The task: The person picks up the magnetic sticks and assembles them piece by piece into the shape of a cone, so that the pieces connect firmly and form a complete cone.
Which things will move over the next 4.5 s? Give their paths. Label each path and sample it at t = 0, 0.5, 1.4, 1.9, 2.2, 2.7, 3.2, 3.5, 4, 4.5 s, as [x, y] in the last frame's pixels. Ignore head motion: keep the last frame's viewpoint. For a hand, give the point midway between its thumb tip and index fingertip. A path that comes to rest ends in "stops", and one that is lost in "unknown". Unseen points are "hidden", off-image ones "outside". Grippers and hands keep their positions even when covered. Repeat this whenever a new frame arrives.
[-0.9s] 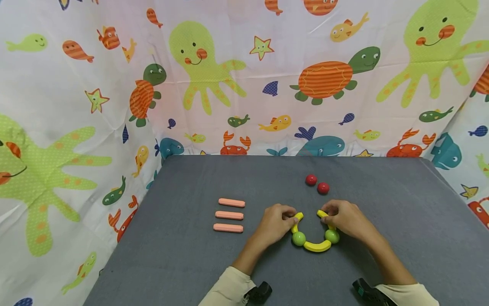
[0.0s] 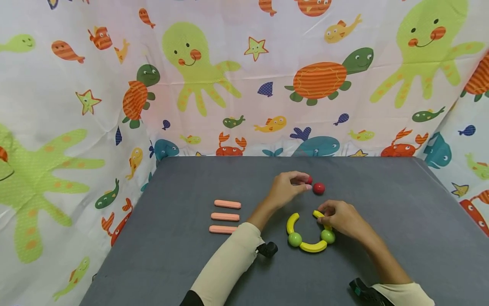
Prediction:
red magnetic ball: [319, 188] [319, 188] [318, 191] [318, 193] [316, 193] [308, 196] [304, 200] [302, 204] stops
left hand: [311, 182] [319, 181] [323, 188] [322, 191] [320, 191] [313, 195] [307, 200] [307, 204] stops

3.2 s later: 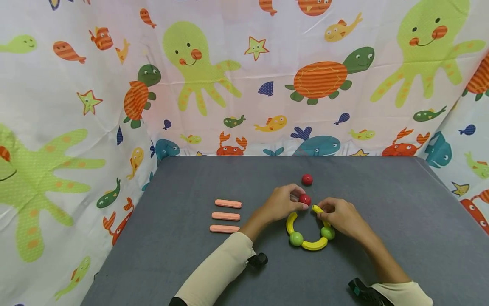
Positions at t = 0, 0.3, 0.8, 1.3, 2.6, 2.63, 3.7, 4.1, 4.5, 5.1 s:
left hand: [308, 199] [308, 204] [306, 207] [305, 206] [300, 210] [300, 210] [300, 206] [296, 205] [288, 208] [259, 215]
right hand: [318, 213] [317, 211] [315, 211] [315, 211] [315, 213] [315, 213] [316, 213] [314, 210] [308, 207] [304, 207]

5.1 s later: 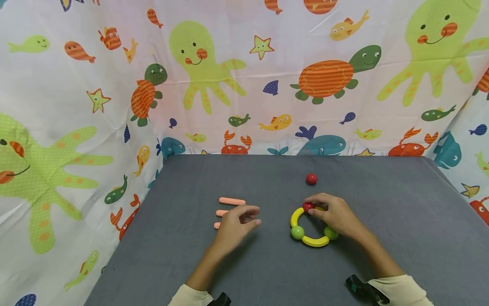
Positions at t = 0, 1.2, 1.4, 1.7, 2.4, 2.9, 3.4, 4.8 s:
chain of curved yellow magnetic sticks and green balls: [316, 242] [309, 244] [308, 243] [304, 240] [299, 232] [292, 223] stops
red magnetic ball: [309, 207] [316, 210] [318, 210] [321, 211] [326, 212] [327, 216] stops
pink magnetic stick: [218, 225] [229, 228] [231, 229] [235, 226] [246, 214] [255, 205] [266, 201] [299, 191]
left hand: [263, 214] [231, 226] [231, 229] [236, 225] [248, 218] [259, 212] [269, 206] [301, 196]
right hand: [308, 206] [315, 208] [317, 209] [319, 209] [322, 210] [322, 214] stops

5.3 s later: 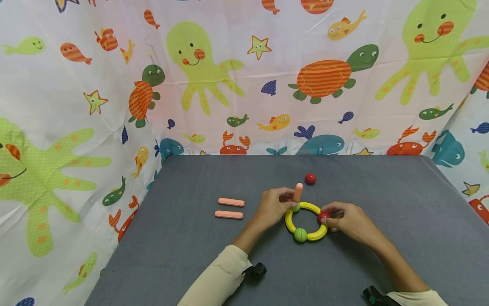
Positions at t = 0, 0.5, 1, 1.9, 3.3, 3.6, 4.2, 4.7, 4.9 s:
chain of curved yellow magnetic sticks and green balls: [289, 222] [289, 221] [289, 221] [290, 221] [292, 205] [291, 204] stops
red magnetic ball: [323, 218] [324, 218] [324, 219] [327, 221] [324, 225] [320, 225] [312, 228] [307, 229] [305, 230]
pink magnetic stick: [297, 194] [297, 193] [297, 193] [301, 194] [310, 188] stops
pink magnetic stick: [229, 214] [229, 214] [229, 214] [229, 214] [233, 203] [235, 200] [253, 200] [268, 197] [272, 196]
left hand: [299, 198] [287, 202] [259, 205] [229, 209] [236, 205] [240, 203] [258, 205] [272, 202] [277, 200]
right hand: [320, 216] [320, 216] [320, 216] [323, 220] [323, 223] [319, 224] [313, 227] [309, 229] [307, 230]

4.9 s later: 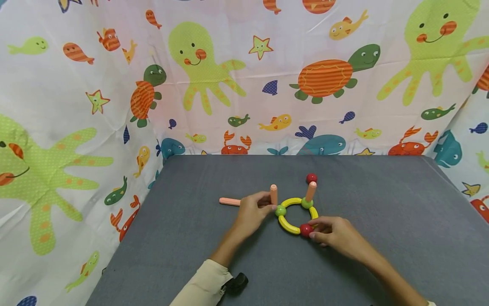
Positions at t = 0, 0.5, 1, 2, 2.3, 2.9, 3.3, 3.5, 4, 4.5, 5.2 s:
chain of curved yellow magnetic sticks and green balls: [291, 201] [292, 202] [293, 202] [292, 201] [293, 202] [301, 203] [304, 205] [306, 205] stops
red magnetic ball: [306, 229] [303, 231] [303, 231] [302, 232] [303, 232] [300, 234] [294, 233] [293, 233] [283, 227] [277, 221] [277, 220]
pink magnetic stick: [311, 191] [310, 193] [310, 193] [310, 193] [310, 195] [318, 201] [321, 206] [322, 208] [317, 214] [310, 219] [310, 218]
pink magnetic stick: [274, 196] [282, 196] [285, 199] [281, 198] [282, 198] [288, 197] [290, 194] [291, 195] [294, 193] [298, 194] [298, 193]
left hand: [278, 200] [286, 201] [286, 202] [284, 207] [284, 207] [288, 204] [290, 202] [293, 202] [296, 200] [299, 199] [275, 193]
right hand: [308, 230] [306, 231] [306, 231] [308, 202] [307, 204] [314, 211] [317, 215] [318, 218] [314, 225] [309, 229] [308, 229]

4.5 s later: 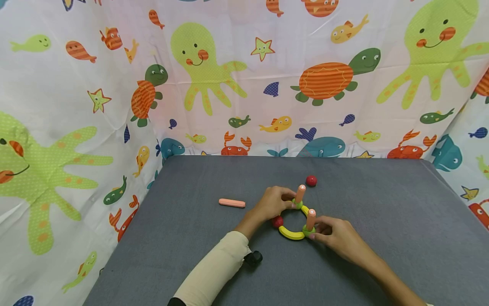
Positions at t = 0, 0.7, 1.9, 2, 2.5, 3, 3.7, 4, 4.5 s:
pink magnetic stick: [232, 202] [232, 202] [232, 203] [233, 204] [235, 201] [247, 196] [276, 204] [279, 207] [281, 208]
left hand: [299, 200] [275, 194] [233, 198] [234, 199] [236, 200] [250, 200] [280, 209] [283, 211] [284, 212]

